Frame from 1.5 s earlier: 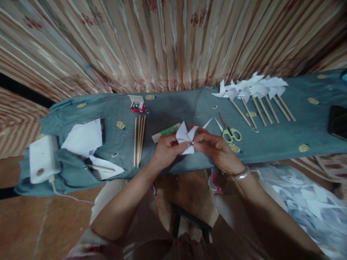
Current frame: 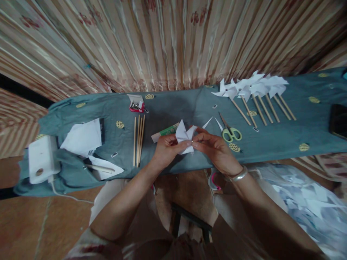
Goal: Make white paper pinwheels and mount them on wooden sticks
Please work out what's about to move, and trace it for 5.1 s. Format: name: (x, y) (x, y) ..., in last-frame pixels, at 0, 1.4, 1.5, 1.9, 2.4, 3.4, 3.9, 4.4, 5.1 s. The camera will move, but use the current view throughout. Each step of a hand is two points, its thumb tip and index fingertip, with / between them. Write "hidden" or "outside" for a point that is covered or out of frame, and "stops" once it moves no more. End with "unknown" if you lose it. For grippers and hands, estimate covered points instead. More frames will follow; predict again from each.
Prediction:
left hand: (196, 143)/(191, 142) (195, 142)/(191, 141) (194, 142)/(191, 140) (194, 142)/(191, 139) (194, 141)/(190, 138) (193, 140)/(189, 139) (194, 141)/(190, 140) (193, 143)/(189, 139) (180, 129)/(177, 129)
right hand: (192, 143)/(193, 146) (193, 141)/(198, 127) (192, 142)/(198, 128) (192, 141)/(198, 128) (192, 141)/(198, 128) (191, 140)/(196, 129) stops

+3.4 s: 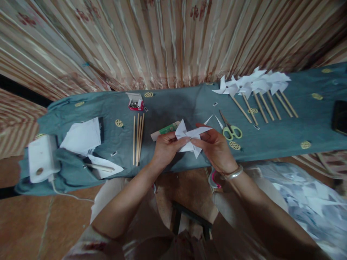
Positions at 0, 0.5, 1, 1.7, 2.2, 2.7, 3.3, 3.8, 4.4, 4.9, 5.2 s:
white paper pinwheel: (190, 138) (190, 138) (190, 139) (191, 137) (204, 132) (210, 133) (214, 141) (207, 151) (209, 152) stops
wooden stick: (141, 138) (141, 138) (141, 138) (141, 138) (140, 140) (156, 147) (191, 160) (198, 158) (199, 160) stops
left hand: (192, 139)/(189, 138) (193, 139)/(189, 139) (192, 141)/(188, 137) (179, 127)/(177, 128) (144, 124)/(144, 121) unknown
right hand: (191, 139)/(196, 127) (190, 139)/(195, 127) (190, 141)/(194, 128) (193, 136)/(196, 129) (206, 131)/(206, 128) (213, 133)/(213, 127) (217, 142)/(218, 132) (216, 153)/(224, 133) stops

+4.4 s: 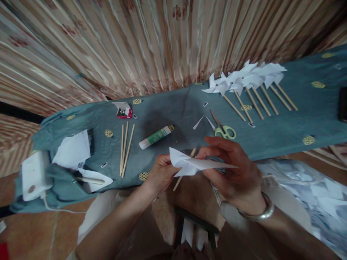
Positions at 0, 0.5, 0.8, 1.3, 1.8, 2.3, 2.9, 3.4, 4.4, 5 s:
white paper pinwheel: (190, 163) (191, 163) (191, 164) (191, 159) (194, 151) (182, 162) (177, 173) (179, 171) (179, 170) (176, 162)
wooden stick: (184, 170) (184, 171) (184, 171) (184, 170) (179, 178) (177, 200) (181, 213) (184, 210) (182, 208) (181, 202)
left hand: (194, 166)/(188, 164) (194, 167)/(189, 165) (195, 167)/(189, 163) (193, 164)/(189, 166) (194, 164)/(192, 163) (185, 179)/(183, 173) (184, 182)/(180, 182) (184, 179)/(181, 181) (184, 179)/(181, 180) (183, 193)/(182, 183)
right hand: (202, 163)/(205, 141) (203, 163)/(207, 142) (202, 164)/(206, 141) (198, 159)/(204, 140) (195, 151)/(195, 142) (182, 165)/(182, 155) (177, 174)/(176, 166) (181, 170)/(179, 165) (181, 169)/(180, 162) (176, 162)/(181, 154)

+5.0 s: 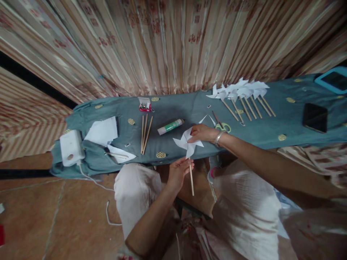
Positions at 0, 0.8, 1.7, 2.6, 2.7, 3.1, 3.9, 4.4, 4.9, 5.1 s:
white paper pinwheel: (188, 142) (198, 116) (196, 112) (194, 109) (194, 108) (194, 108) (199, 111) (197, 110) (202, 113) (202, 112)
wooden stick: (191, 168) (195, 138) (192, 134) (190, 130) (190, 130) (190, 130) (191, 132) stops
metal thumbtack: hidden (198, 116) (196, 111) (194, 108) (194, 108) (194, 107) (199, 110) (198, 110) hidden hidden
left hand: (193, 161)/(191, 158) (201, 132)/(197, 131) (197, 128)/(192, 128) (194, 126)/(189, 127) (194, 126)/(189, 127) (194, 127)/(190, 127) (196, 130)/(192, 130) stops
right hand: (187, 144)/(190, 138) (200, 120)/(199, 117) (192, 122)/(194, 121) (202, 112)/(201, 117) (201, 113)/(200, 118) (196, 116)/(195, 122) (211, 108)/(209, 112) (200, 115)/(201, 117) (203, 111)/(202, 111) (203, 111)/(202, 111)

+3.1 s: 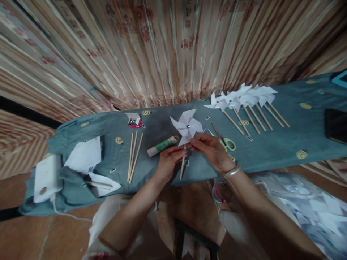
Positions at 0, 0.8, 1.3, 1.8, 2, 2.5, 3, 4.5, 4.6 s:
white paper pinwheel: (188, 127) (194, 130) (192, 129) (198, 133) (198, 133) (196, 134) (197, 135) (190, 149) (189, 150)
wooden stick: (184, 154) (187, 156) (185, 155) (187, 158) (186, 157) (184, 155) (181, 152) (168, 156) (167, 157)
metal thumbtack: (188, 126) (195, 129) (193, 129) hidden hidden hidden hidden (190, 150) (189, 151)
left hand: (189, 151)/(185, 148) (192, 155)/(188, 152) (190, 154)/(187, 152) (193, 156)/(189, 155) (192, 156)/(189, 155) (190, 154)/(187, 155) (186, 152)/(185, 154) (181, 148)/(183, 145) (187, 154)/(187, 149)
right hand: (189, 140)/(191, 145) (208, 129)/(208, 131) (195, 139)/(197, 139) (199, 134)/(198, 132) (198, 133)/(198, 132) (196, 134)/(197, 134) (196, 136)/(199, 137) (189, 151)/(188, 149) (188, 151)/(187, 150)

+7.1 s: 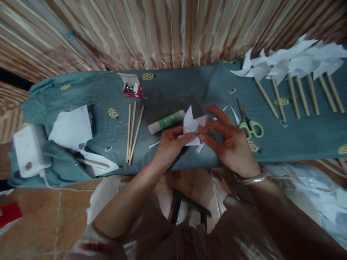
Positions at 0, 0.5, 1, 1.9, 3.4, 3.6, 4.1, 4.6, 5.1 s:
right hand: (199, 135)/(199, 135) (202, 134)/(204, 133) (202, 130)/(206, 133) (200, 133)/(206, 134) (201, 136)/(205, 132) (203, 140)/(209, 120) (198, 141)/(205, 114) (196, 137)/(208, 112) (196, 133)/(208, 111)

